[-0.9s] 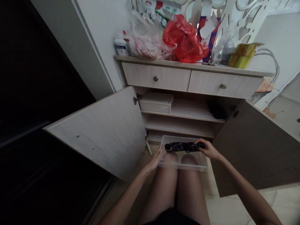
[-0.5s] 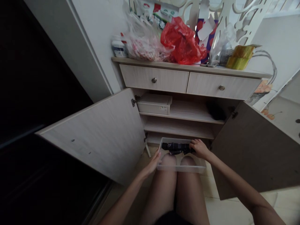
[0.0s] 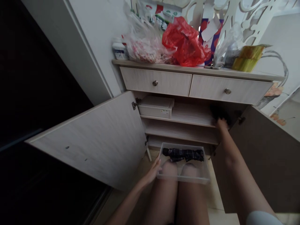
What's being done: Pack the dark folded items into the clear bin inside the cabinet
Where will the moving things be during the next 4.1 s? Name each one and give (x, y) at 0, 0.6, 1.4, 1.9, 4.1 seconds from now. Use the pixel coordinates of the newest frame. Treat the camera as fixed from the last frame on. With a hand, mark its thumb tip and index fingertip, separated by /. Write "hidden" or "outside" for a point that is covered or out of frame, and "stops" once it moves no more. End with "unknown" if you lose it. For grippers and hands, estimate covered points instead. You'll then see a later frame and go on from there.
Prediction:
navy folded umbrella: (217, 114) (220, 118) (178, 170) (181, 163) (183, 163)
right hand: (215, 121)/(218, 118) (218, 125)/(224, 124) (199, 170)/(194, 165) (196, 162)/(192, 153) (204, 157)/(196, 158)

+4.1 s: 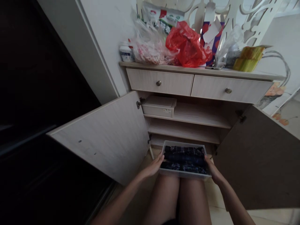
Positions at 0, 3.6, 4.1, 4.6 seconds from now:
clear plastic bin: (185, 161) (185, 144) hidden hidden
white storage box: (159, 107) (180, 135) (186, 123) (188, 113)
right hand: (205, 154)/(198, 155) (207, 134)/(203, 136) (213, 122)/(200, 123) (215, 111)/(206, 111)

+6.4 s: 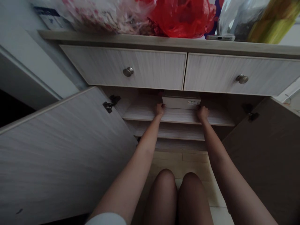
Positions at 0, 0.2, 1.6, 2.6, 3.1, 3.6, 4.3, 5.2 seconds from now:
left wooden cabinet door: (63, 159) (63, 159) (95, 159) (145, 132) (147, 128) (145, 126) (145, 126) (145, 130)
right wooden cabinet door: (267, 162) (267, 162) (254, 159) (216, 135) (217, 129) (217, 128) (218, 128) (220, 135)
left hand: (165, 105)/(166, 107) (166, 106)/(167, 106) (44, 213)/(56, 202) (172, 133)/(173, 136) (175, 124)/(177, 126) (176, 120)/(177, 121) (176, 119)/(178, 121) (174, 120)/(172, 118)
right hand: (199, 107)/(199, 108) (199, 108)/(200, 108) outside/(280, 213) (190, 137)/(190, 137) (186, 126)/(186, 125) (185, 121)/(186, 121) (185, 121)/(187, 120) (186, 123)/(189, 116)

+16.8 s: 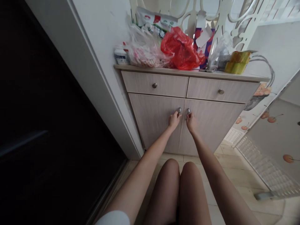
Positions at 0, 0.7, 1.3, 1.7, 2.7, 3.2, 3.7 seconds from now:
left wooden cabinet door: (158, 123) (158, 125) (158, 125) (158, 124) (144, 135) (114, 142) (106, 142)
right wooden cabinet door: (211, 127) (211, 129) (211, 129) (211, 129) (228, 148) (258, 160) (255, 157)
left hand: (180, 115)/(179, 115) (175, 111)/(174, 115) (173, 109)/(178, 121) (179, 111)/(179, 118) (144, 145)/(146, 146) (90, 153)/(91, 156) (92, 155)/(86, 149)
right hand: (187, 115)/(188, 116) (193, 112)/(194, 119) unknown

